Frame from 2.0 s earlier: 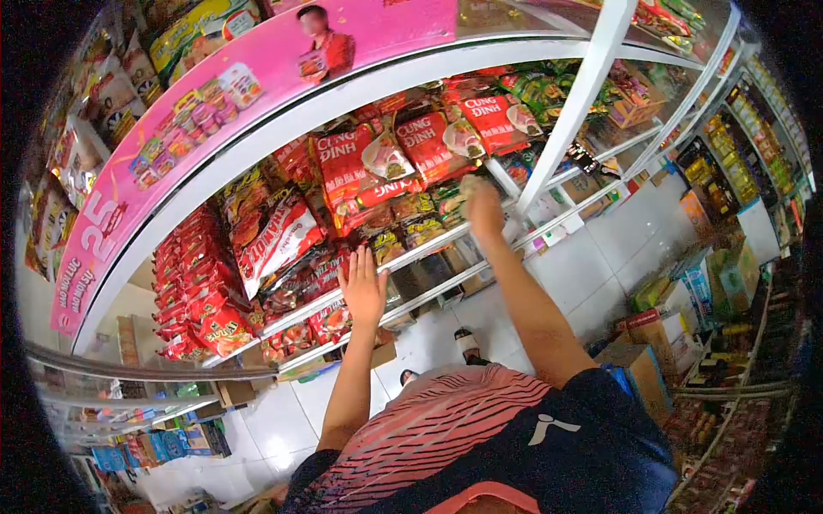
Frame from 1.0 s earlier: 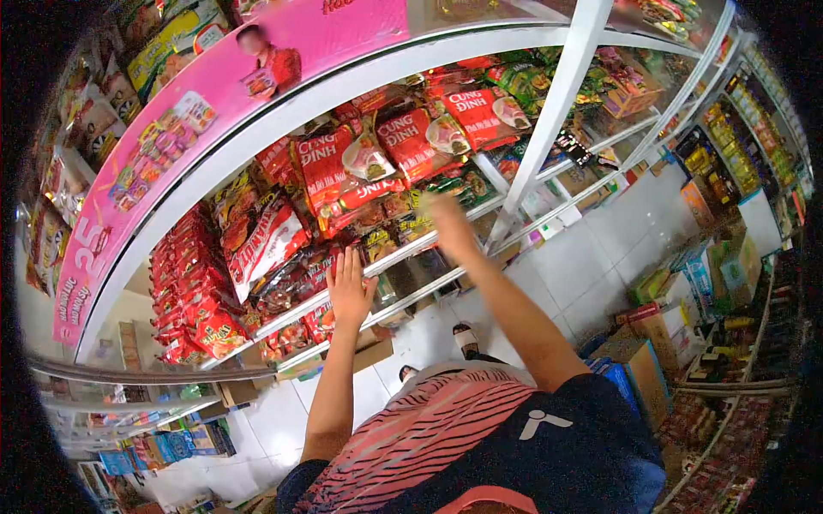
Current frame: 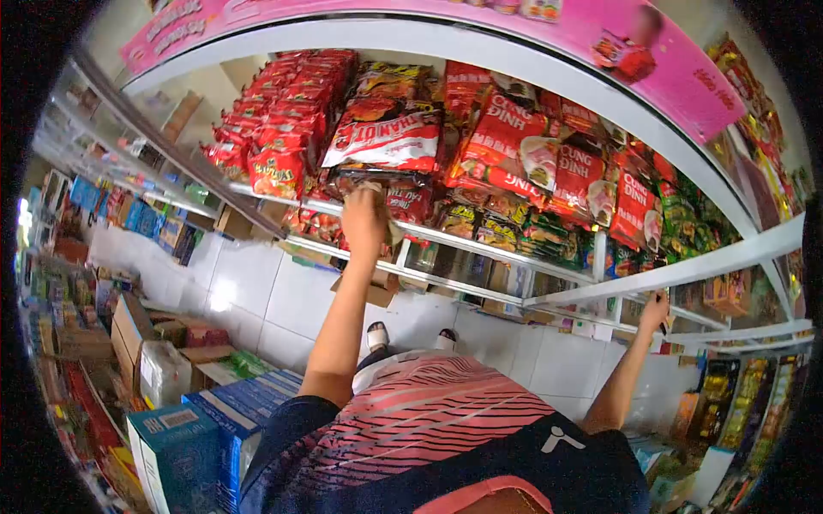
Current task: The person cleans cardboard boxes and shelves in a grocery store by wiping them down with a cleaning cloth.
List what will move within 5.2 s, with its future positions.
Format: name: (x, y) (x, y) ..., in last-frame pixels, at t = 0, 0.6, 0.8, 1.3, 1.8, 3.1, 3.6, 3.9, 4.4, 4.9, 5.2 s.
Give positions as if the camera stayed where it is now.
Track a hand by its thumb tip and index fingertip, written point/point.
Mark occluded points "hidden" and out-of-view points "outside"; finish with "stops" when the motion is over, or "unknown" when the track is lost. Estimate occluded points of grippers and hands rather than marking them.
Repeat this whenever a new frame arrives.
yellow-green cleaning cloth: (379, 212) (342, 194) (403, 199) (357, 197) (362, 193) (544, 247) (544, 285) (548, 279) (504, 278) (497, 271) (404, 246)
left hand: (379, 207)/(375, 194) (359, 208)/(347, 192) (413, 213)/(405, 198) (370, 213)/(361, 194) (365, 209)/(365, 191) (442, 239)/(442, 206) (443, 239)/(444, 206) (443, 231)/(440, 205) (497, 279)/(499, 266) (475, 254)/(486, 246) (354, 237)/(386, 216)
right hand: (652, 293)/(656, 288) (620, 260)/(628, 254) (620, 261)/(627, 255) (618, 260)/(626, 255) (644, 283)/(649, 282) (523, 254)/(527, 249) (560, 287)/(554, 276) (566, 270)/(558, 257) (519, 262)/(509, 254) (632, 308)/(633, 308) (649, 261)/(653, 259)

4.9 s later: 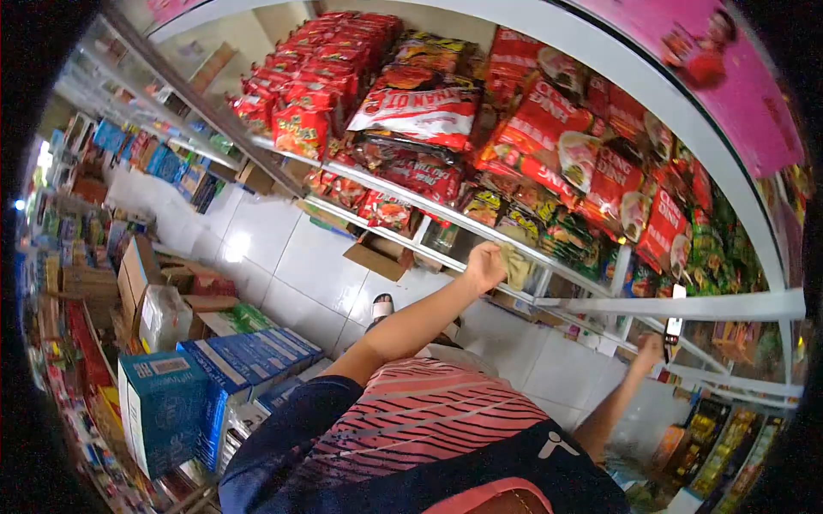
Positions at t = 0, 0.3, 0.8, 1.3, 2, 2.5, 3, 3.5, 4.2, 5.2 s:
yellow-green cleaning cloth: (514, 266) (422, 223) (436, 218) (382, 198) (406, 216) (459, 244) (496, 228) (536, 246) (533, 240) (583, 265)
left hand: (494, 244)/(508, 237) (372, 206)/(408, 189) (388, 199)/(418, 183) (342, 184)/(369, 167) (383, 183)/(402, 177) (422, 217)/(457, 228) (466, 214)/(471, 198) (457, 200)/(463, 180) stops
right hand: (643, 331)/(643, 331) (668, 286)/(672, 285) (523, 259)/(523, 264) (406, 180)/(410, 170) (412, 187)/(416, 175) (426, 258)/(448, 242) (510, 240)/(499, 222) (553, 250)/(550, 243) (554, 252)/(551, 240) (591, 280)/(595, 263)

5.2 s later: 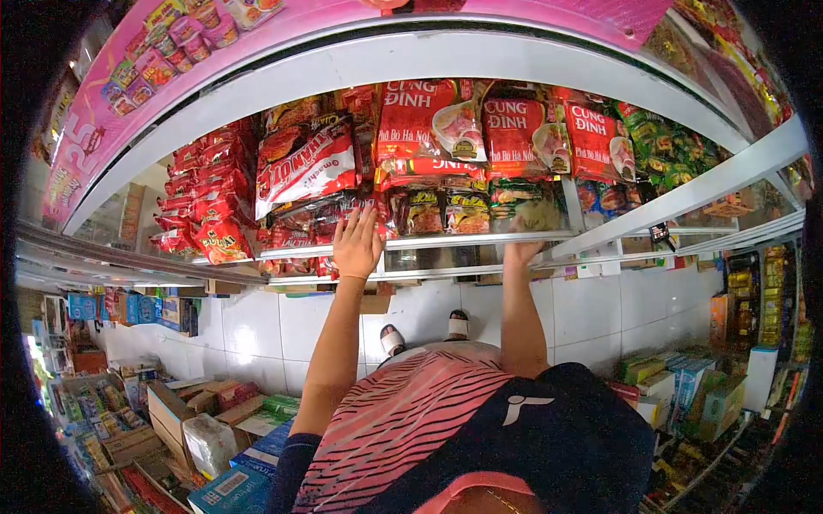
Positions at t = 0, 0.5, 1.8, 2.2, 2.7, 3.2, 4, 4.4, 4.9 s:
yellow-green cleaning cloth: (534, 218) (479, 198) (419, 213) (385, 206) (324, 229) (499, 267) (358, 239) (376, 231) (348, 228)
left hand: (375, 232)/(373, 210) (374, 232)/(373, 211) (375, 234)/(372, 210) (376, 235)/(370, 212) (382, 249)/(366, 214) (378, 228)/(372, 214) (368, 244)/(350, 230) (370, 239)/(354, 230) (371, 231)/(350, 224)
right hand: (549, 228)/(544, 210) (488, 189)/(482, 181) (431, 210)/(418, 199) (364, 218)/(348, 212) (346, 231)/(330, 227) (498, 267)/(503, 246) (611, 261)/(610, 258) (606, 197)/(609, 192) (605, 220)/(605, 214)

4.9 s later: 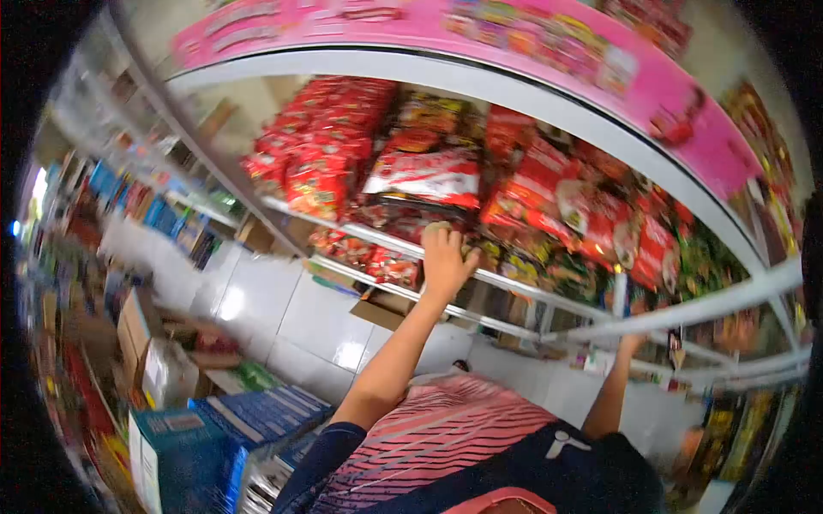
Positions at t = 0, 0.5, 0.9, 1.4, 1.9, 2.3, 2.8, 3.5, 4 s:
yellow-green cleaning cloth: (453, 239) (398, 220) (452, 244) (523, 263) (457, 241) (486, 261) (440, 229) (572, 273) (578, 280)
left hand: (471, 251)/(456, 236) (413, 227)/(400, 217) (456, 252)/(452, 236) (531, 281)/(529, 273) (482, 259)/(476, 252) (489, 268)/(490, 252) (456, 240)/(446, 229) (435, 262)/(434, 232) (431, 264)/(432, 232)
right hand: (636, 318)/(636, 313) (659, 312)/(671, 309) (636, 303)/(643, 301) (638, 305)/(646, 303) (643, 303)/(646, 302) (657, 309)/(670, 303) (538, 342)/(546, 330) (559, 272)/(562, 270) (584, 285)/(582, 281)

